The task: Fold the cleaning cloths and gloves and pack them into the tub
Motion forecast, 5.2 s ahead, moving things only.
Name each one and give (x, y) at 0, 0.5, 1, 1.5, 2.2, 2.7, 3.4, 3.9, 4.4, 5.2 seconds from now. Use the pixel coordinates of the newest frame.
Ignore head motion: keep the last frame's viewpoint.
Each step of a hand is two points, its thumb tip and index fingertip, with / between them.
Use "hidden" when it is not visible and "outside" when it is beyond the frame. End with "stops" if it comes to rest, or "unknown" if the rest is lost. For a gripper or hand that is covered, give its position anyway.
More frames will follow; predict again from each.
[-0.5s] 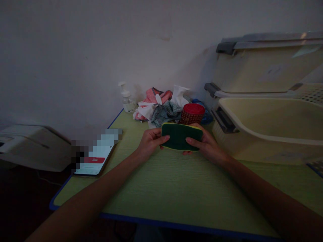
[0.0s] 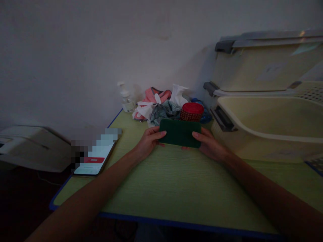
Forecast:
yellow and green sponge: (180, 133) (175, 140) (175, 142) (177, 140) (178, 141) (178, 142) (178, 136) (178, 135) (179, 140) (177, 133)
left hand: (168, 132)/(168, 131) (172, 142)/(171, 138) (173, 145)/(171, 142) (175, 143)/(173, 138) (174, 144)/(173, 141) (175, 145)/(173, 142) (168, 136)/(168, 129) (169, 138)/(169, 130) (168, 143)/(170, 137) (169, 140)/(170, 135)
right hand: (190, 134)/(184, 128) (184, 142)/(180, 136) (183, 144)/(183, 138) (181, 142)/(181, 135) (181, 144)/(182, 136) (181, 144)/(181, 138) (187, 139)/(184, 129) (187, 139)/(184, 129) (187, 142)/(182, 136) (187, 131)/(185, 124)

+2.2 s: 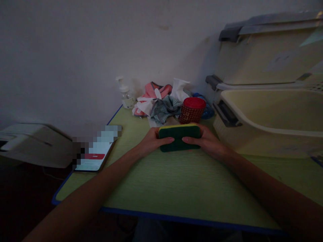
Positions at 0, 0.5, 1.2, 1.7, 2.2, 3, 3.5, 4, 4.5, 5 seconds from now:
yellow and green sponge: (179, 137) (179, 138) (179, 132) (179, 131) (180, 136) (178, 128) (176, 130) (178, 133) (179, 131) (180, 131)
left hand: (175, 140)/(174, 137) (175, 141)/(174, 138) (169, 132)/(169, 125) (169, 133)/(169, 126) (169, 139)/(171, 133) (170, 136)/(170, 131) (172, 133)/(171, 126) (174, 136)/(173, 132) (171, 131)/(169, 126) (168, 126)/(168, 124)
right hand: (183, 140)/(183, 132) (182, 140)/(182, 134) (189, 135)/(185, 125) (189, 135)/(185, 124) (188, 138)/(183, 132) (188, 127)/(186, 119) (185, 133)/(183, 122) (184, 135)/(182, 127) (185, 134)/(183, 125) (192, 123)/(187, 123)

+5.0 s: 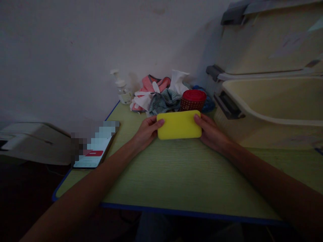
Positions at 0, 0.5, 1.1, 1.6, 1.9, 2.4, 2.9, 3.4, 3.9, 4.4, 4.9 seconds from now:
yellow and green sponge: (179, 125) (177, 129) (179, 136) (178, 138) (178, 134) (177, 136) (177, 136) (180, 139) (180, 143) (182, 138) (186, 131)
left hand: (166, 120)/(166, 119) (157, 113)/(161, 122) (165, 114)/(167, 126) (167, 116)/(168, 127) (162, 112)/(169, 122) (166, 112)/(175, 123) (166, 112)/(172, 122) (175, 150)/(176, 132) (175, 150)/(177, 136) (175, 133)/(176, 122) (178, 138)/(186, 124)
right hand: (191, 116)/(186, 116) (191, 113)/(186, 122) (190, 118)/(187, 124) (189, 113)/(180, 124) (193, 109)/(178, 118) (190, 109)/(176, 119) (193, 110)/(179, 120) (186, 151)/(180, 131) (187, 150)/(180, 134) (189, 130)/(176, 125) unknown

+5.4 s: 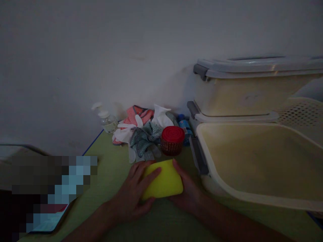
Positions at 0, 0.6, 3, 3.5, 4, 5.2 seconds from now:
yellow and green sponge: (163, 179) (152, 168) (271, 176) (274, 179) (266, 171) (266, 171)
left hand: (152, 193)/(161, 169) (140, 180)/(152, 151) (251, 185)/(251, 187) (250, 187)/(252, 190) (263, 174)/(263, 174) (160, 153)/(175, 138)

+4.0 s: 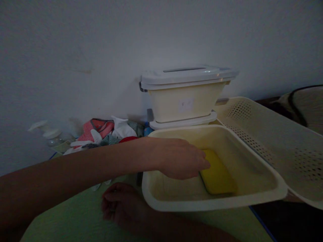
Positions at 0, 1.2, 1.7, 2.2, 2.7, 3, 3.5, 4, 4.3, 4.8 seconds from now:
grey-green cleaning cloth: (105, 141) (105, 141) (105, 141) (108, 150) (98, 158) (102, 179) (100, 197) (90, 169) (91, 173) (95, 191)
white glove: (82, 144) (82, 144) (82, 144) (82, 144) (82, 144) (82, 144) (82, 144) (82, 144) (79, 147) (88, 162)
left hand: (196, 172)/(198, 171) (116, 167)/(128, 148) (114, 164)/(118, 145) (93, 172)/(100, 167) (85, 186)/(75, 190) (87, 189)/(89, 191) (90, 189)/(98, 177) (90, 170)/(87, 156) (94, 171)/(82, 152) (93, 182)/(94, 184)

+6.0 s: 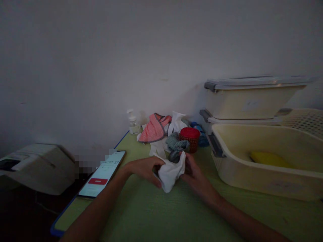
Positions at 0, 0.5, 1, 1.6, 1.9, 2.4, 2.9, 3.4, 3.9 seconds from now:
grey-green cleaning cloth: (176, 146) (183, 153) stops
white glove: (171, 173) (170, 178) (163, 188) (169, 180) stops
white glove: (178, 122) (178, 122) (178, 122) (178, 122) (178, 122) (185, 122) (179, 98) (163, 179) (161, 183)
translucent off-white glove: (157, 149) (159, 148) (154, 138) (175, 138) (177, 131) (175, 134) stops
left hand: (160, 188)/(165, 178) (154, 152)/(157, 151) (154, 125)/(153, 122) (175, 144)/(176, 144) (173, 122)/(174, 119) (184, 117)/(182, 115) (172, 85)/(173, 84) (172, 155)/(176, 156) (177, 154)/(184, 155)
right hand: (179, 174)/(176, 154) (193, 169)/(182, 155) (179, 185)/(169, 182) (180, 190)/(168, 185) (177, 200)/(169, 189) (176, 187)/(172, 178) stops

